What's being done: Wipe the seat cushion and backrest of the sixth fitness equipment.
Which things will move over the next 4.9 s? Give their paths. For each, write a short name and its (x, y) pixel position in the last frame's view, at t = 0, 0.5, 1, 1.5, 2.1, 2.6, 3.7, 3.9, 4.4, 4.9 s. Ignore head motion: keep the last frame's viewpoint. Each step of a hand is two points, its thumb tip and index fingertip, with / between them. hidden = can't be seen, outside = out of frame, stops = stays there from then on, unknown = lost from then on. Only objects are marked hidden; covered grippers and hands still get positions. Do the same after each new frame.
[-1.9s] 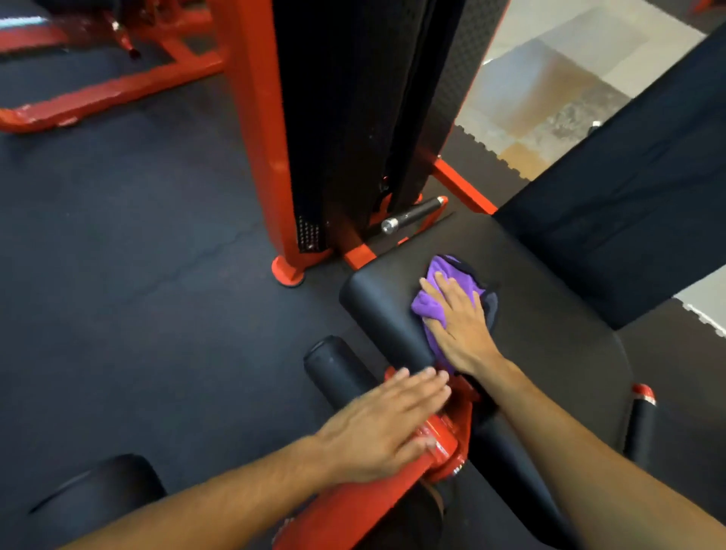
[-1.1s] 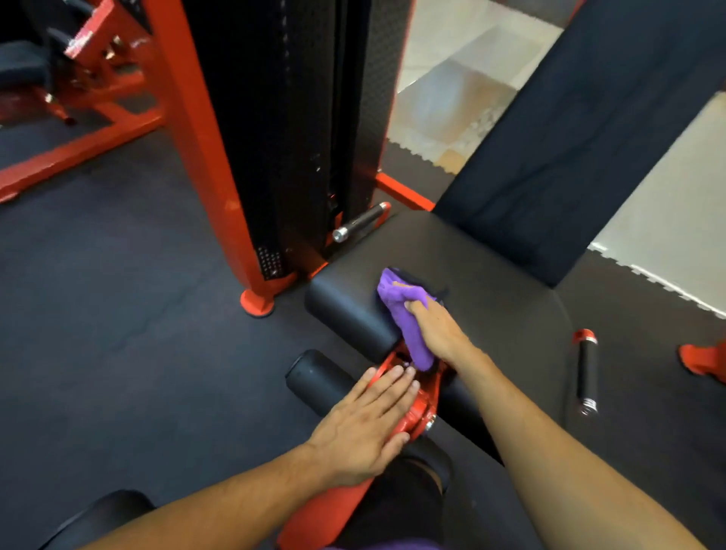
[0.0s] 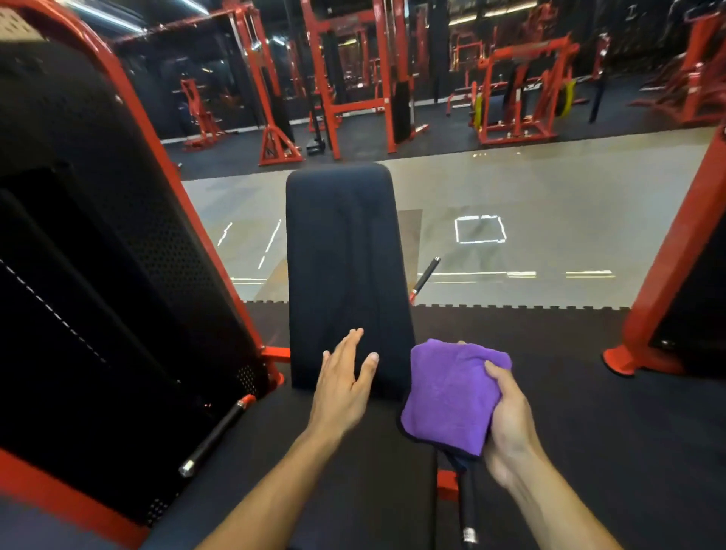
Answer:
purple and dark gray cleaning cloth: (451, 399) (507, 243) (469, 244) (430, 348) (418, 375) (418, 369) (414, 341) (415, 311) (406, 297) (396, 215)
left hand: (366, 359)/(355, 331) (389, 222)/(364, 197) (391, 227)/(380, 193) (384, 320)/(393, 290) (383, 327)/(391, 301) (382, 326)/(392, 300) (384, 326)/(393, 300) (384, 323)/(394, 298) (373, 278)/(372, 250) (374, 280)/(372, 250)
right hand: (485, 370)/(455, 358) (536, 199)/(505, 213) (484, 217)/(468, 227) (437, 331)/(434, 335) (423, 359)/(412, 362) (423, 351)/(415, 358) (421, 324)/(417, 325) (425, 293)/(419, 291) (416, 281)/(417, 279) (402, 195)/(398, 194)

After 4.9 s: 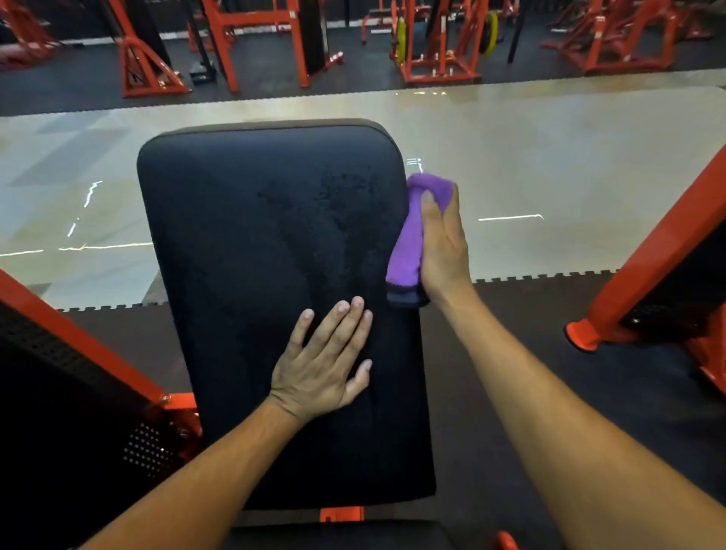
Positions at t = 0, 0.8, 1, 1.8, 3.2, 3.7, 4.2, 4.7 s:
purple and dark gray cleaning cloth: (412, 238) (444, 284) (406, 264) (397, 147) (204, 110) (154, 152) (145, 290) (149, 309)
left hand: (363, 352)/(361, 305) (320, 291)/(296, 234) (315, 280)/(285, 224) (314, 282)/(285, 226) (304, 316)/(284, 264) (301, 360)/(279, 317) (296, 362)/(278, 318) (296, 375)/(272, 338)
right hand: (426, 196)/(414, 192) (455, 231)/(445, 229) (421, 201)/(407, 199) (378, 91)/(365, 93) (196, 125)/(195, 114) (116, 168)/(125, 168) (142, 323)/(154, 310) (143, 335)/(153, 318)

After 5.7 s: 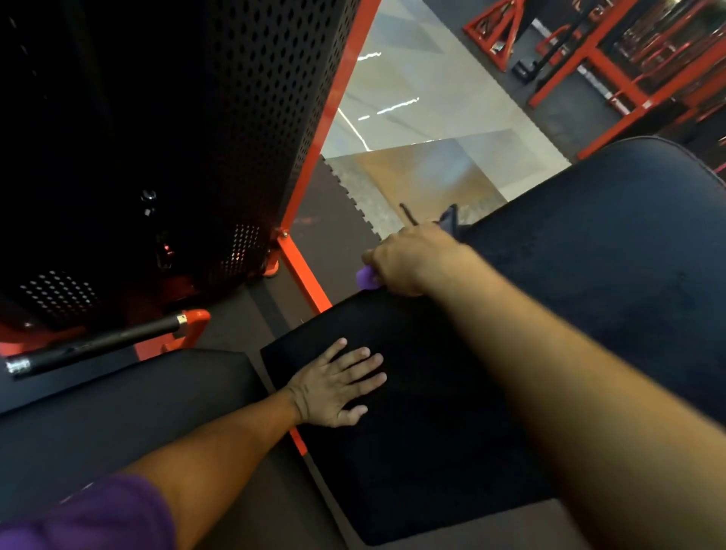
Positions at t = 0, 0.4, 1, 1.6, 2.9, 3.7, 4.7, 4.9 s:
purple and dark gray cleaning cloth: (397, 256) (379, 264) (318, 313) (323, 302) (281, 349) (281, 401) outside (298, 408)
left hand: (370, 397)/(389, 359) (303, 419)/(326, 375) (294, 420)/(325, 380) (249, 436)/(274, 389) (243, 424)/(267, 392) (233, 412)/(247, 397) (238, 450)/(260, 415) (235, 442)/(258, 415)
right hand: (377, 273)/(379, 274) (346, 285)/(349, 283) (318, 315)/(316, 311) (306, 316)/(305, 314) (275, 376)/(265, 344) (276, 419)/(280, 383) outside (287, 422)/(280, 402)

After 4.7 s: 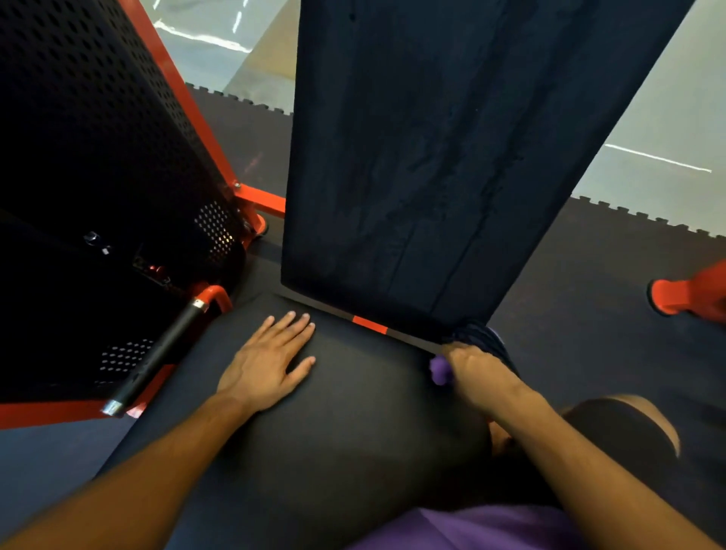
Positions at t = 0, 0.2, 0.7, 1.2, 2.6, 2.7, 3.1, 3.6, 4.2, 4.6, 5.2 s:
purple and dark gray cleaning cloth: (467, 354) (318, 291) (269, 278) (430, 338) (480, 267) (465, 278) (473, 286) (459, 309) (462, 322) (413, 231) (389, 256)
left hand: (308, 353)/(309, 322) (303, 350)/(308, 323) (301, 353)/(308, 323) (301, 352)/(309, 320) (378, 342)/(371, 292) (376, 341)/(370, 292) (376, 340)/(368, 291) (376, 342)/(367, 291) (378, 342)/(368, 291) (333, 360)/(322, 317) (335, 357)/(322, 317)
right hand: (443, 378)/(431, 381) (317, 306)/(301, 297) (302, 297)/(309, 297) (483, 372)/(481, 371) (455, 285)/(463, 247) (446, 304)/(445, 263) (471, 306)/(453, 292) (454, 322)/(441, 303) (465, 348)/(442, 325) (396, 239)/(384, 213) (377, 264)/(367, 241)

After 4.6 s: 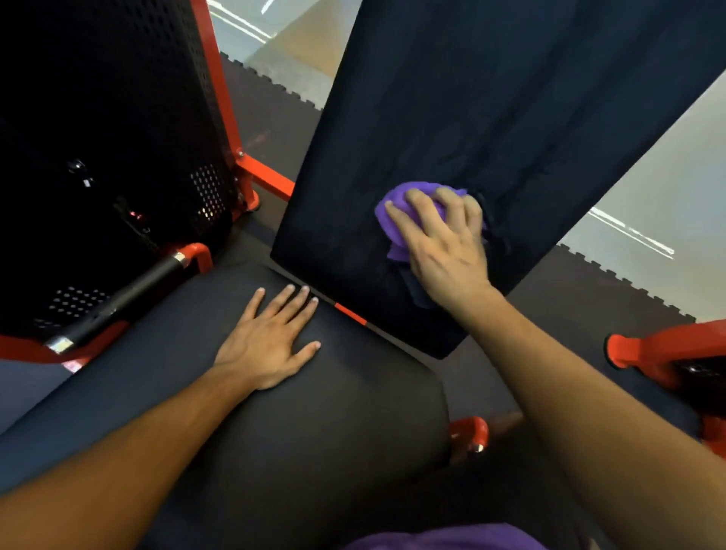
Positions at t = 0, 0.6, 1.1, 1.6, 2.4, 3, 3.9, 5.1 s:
purple and dark gray cleaning cloth: (424, 225) (392, 246) (402, 241) (325, 234) (345, 187) (352, 246) (524, 233) (465, 194)
left hand: (313, 340)/(309, 295) (314, 338)/(308, 297) (315, 338)/(310, 296) (315, 337)/(308, 295) (316, 339)/(308, 297) (315, 342)/(309, 301) (422, 213)/(403, 156) (358, 279)/(339, 232)
right hand: (406, 229)/(400, 200) (379, 252)/(374, 227) (395, 247)/(391, 215) (289, 244)/(303, 245) (340, 201)/(335, 182) (350, 270)/(335, 235) (522, 239)/(512, 197) (442, 227)/(431, 195)

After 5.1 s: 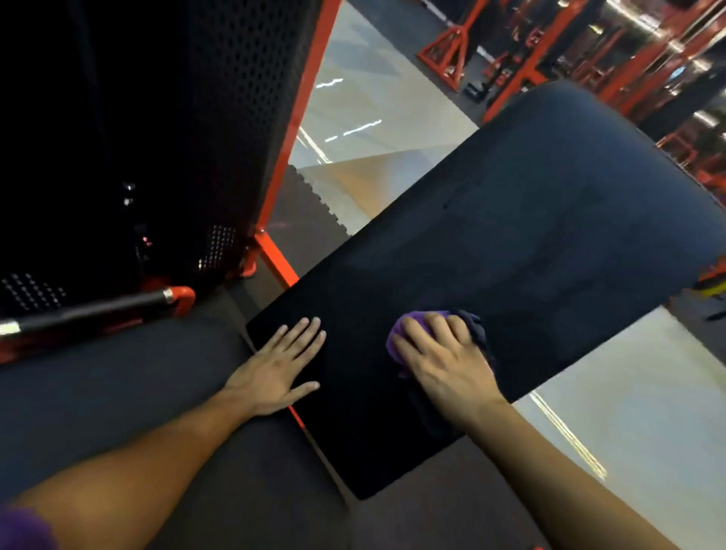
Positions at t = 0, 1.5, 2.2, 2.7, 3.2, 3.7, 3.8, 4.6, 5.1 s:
purple and dark gray cleaning cloth: (433, 345) (615, 310) (619, 287) (645, 260) (654, 218) (635, 229) (621, 216) (508, 185) (438, 215)
left hand: (316, 381)/(319, 331) (408, 327)/(410, 276) (405, 330)/(414, 277) (404, 330)/(414, 276) (406, 329)/(413, 277) (405, 332)/(414, 278) (404, 330)/(414, 278) (404, 333)/(411, 279) (402, 330)/(396, 293)
right hand: (407, 363)/(407, 334) (630, 321)/(637, 268) (627, 274)/(620, 241) (661, 250)/(654, 210) (685, 183)/(679, 145) (639, 202)/(640, 171) (608, 188)/(610, 161) (464, 178)/(463, 169) (408, 203)/(409, 201)

